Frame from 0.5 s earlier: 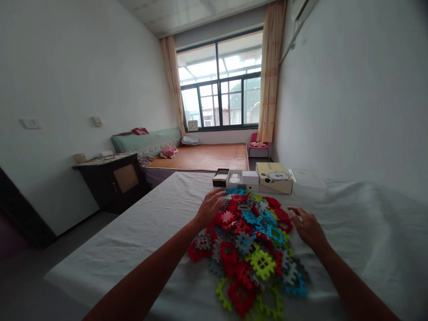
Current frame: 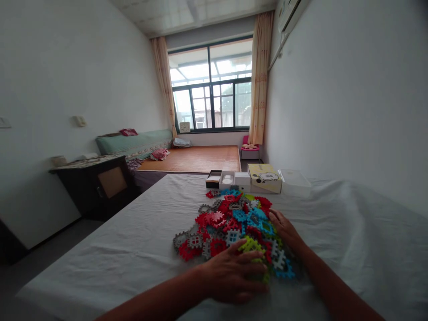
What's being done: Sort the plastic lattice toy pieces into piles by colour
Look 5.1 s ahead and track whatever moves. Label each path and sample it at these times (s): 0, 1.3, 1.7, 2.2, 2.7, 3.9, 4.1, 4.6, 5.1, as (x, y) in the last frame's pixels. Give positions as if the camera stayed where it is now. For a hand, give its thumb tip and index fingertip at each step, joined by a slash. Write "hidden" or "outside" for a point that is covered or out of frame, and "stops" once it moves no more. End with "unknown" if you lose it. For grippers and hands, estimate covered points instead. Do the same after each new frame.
heap of colourful lattice pieces: (235, 234) (233, 234) (225, 228) (225, 234) stops
red lattice piece: hidden hidden hidden (264, 210) (267, 210) (288, 207) (306, 209) (323, 208) (323, 208)
left hand: (251, 301)/(268, 293) (208, 230)/(215, 220) (254, 285)/(257, 284) (182, 197)/(185, 200) (187, 204)/(190, 205) (187, 206)/(189, 208) stops
right hand: (270, 215)/(267, 210) (294, 255)/(283, 224) (265, 238)/(256, 213) (266, 204)/(264, 201) (268, 215)/(268, 208) (292, 212)/(289, 208) (311, 214)/(307, 209) (329, 218)/(323, 212) (272, 214)/(266, 207)

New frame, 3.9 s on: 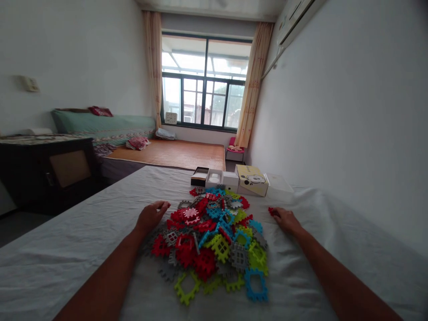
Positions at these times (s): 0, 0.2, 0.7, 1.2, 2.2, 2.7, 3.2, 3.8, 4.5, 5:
red lattice piece: (274, 211) (290, 214) (305, 214) stops
red lattice piece: (246, 220) (246, 220) (246, 220) (246, 220) (287, 221) (315, 221) stops
blue lattice piece: (255, 226) (255, 226) (255, 226) (255, 226) (255, 226) (261, 228) (267, 223) (332, 241) (336, 247) (336, 247)
right hand: (276, 216)/(273, 212) (292, 218)/(289, 214) (308, 223)/(302, 217) (259, 217)/(253, 210) unknown

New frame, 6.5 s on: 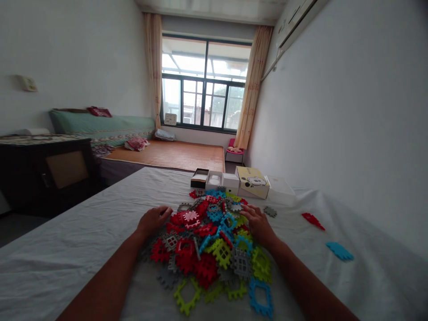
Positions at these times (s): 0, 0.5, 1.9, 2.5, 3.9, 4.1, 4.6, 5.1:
grey window lattice piece: (241, 262) (241, 262) (241, 262) (241, 263) (287, 216) (285, 216) (278, 212) (278, 212)
grey lattice piece: hidden hidden hidden hidden (244, 233) (244, 233) (244, 233) (247, 225)
right hand: (252, 222)/(239, 214) (276, 213)/(273, 205) (274, 219)/(270, 213) (241, 265)/(237, 250) (292, 215)/(294, 214) (290, 218)/(292, 214) (255, 222)/(253, 219) (252, 224)/(248, 223)

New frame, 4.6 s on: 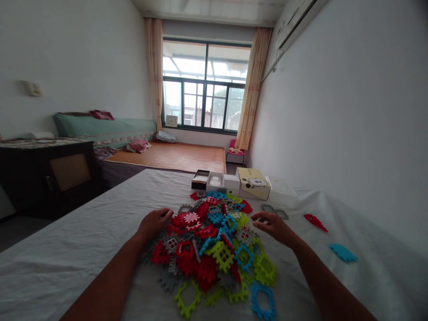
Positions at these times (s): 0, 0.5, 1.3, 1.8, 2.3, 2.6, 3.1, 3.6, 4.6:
grey lattice piece: (245, 235) (248, 226) (275, 210) stops
grey lattice piece: hidden hidden hidden hidden hidden hidden hidden (238, 234) (284, 210)
right hand: (256, 224)/(254, 220) (253, 226)/(249, 224) (279, 220)/(278, 212) (253, 243)/(249, 238) (256, 228)/(254, 229) (258, 248)/(255, 238) (244, 237)/(243, 230) (239, 229)/(238, 213) (288, 213)/(288, 212)

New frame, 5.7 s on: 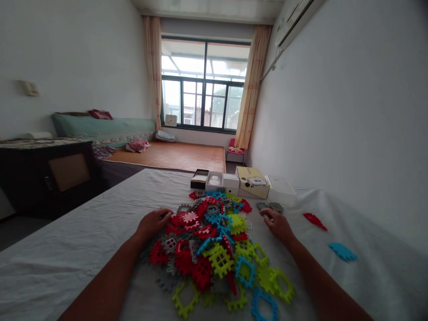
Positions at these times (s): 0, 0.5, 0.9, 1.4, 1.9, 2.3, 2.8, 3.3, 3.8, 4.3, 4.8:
grey lattice piece: hidden hidden hidden hidden (257, 214) (265, 219) (261, 217) stops
right hand: (265, 216)/(259, 214) (234, 232)/(222, 230) (235, 230)/(224, 223) (233, 230)/(225, 220) (256, 215)/(251, 204) (271, 222)/(268, 218) (261, 224)/(260, 220) stops

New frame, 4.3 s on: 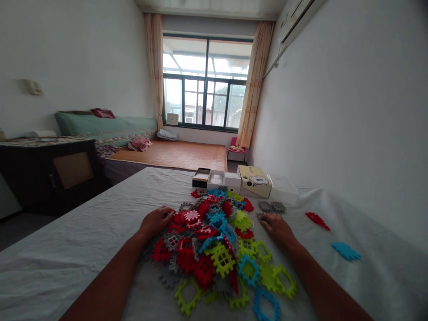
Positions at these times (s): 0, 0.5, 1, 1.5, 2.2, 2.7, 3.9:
right hand: (263, 223)/(261, 221) (263, 223)/(261, 220) (262, 223)/(261, 220) (263, 223)/(260, 220) (262, 223)/(260, 220) (265, 224)/(263, 221) (267, 217)/(268, 213)

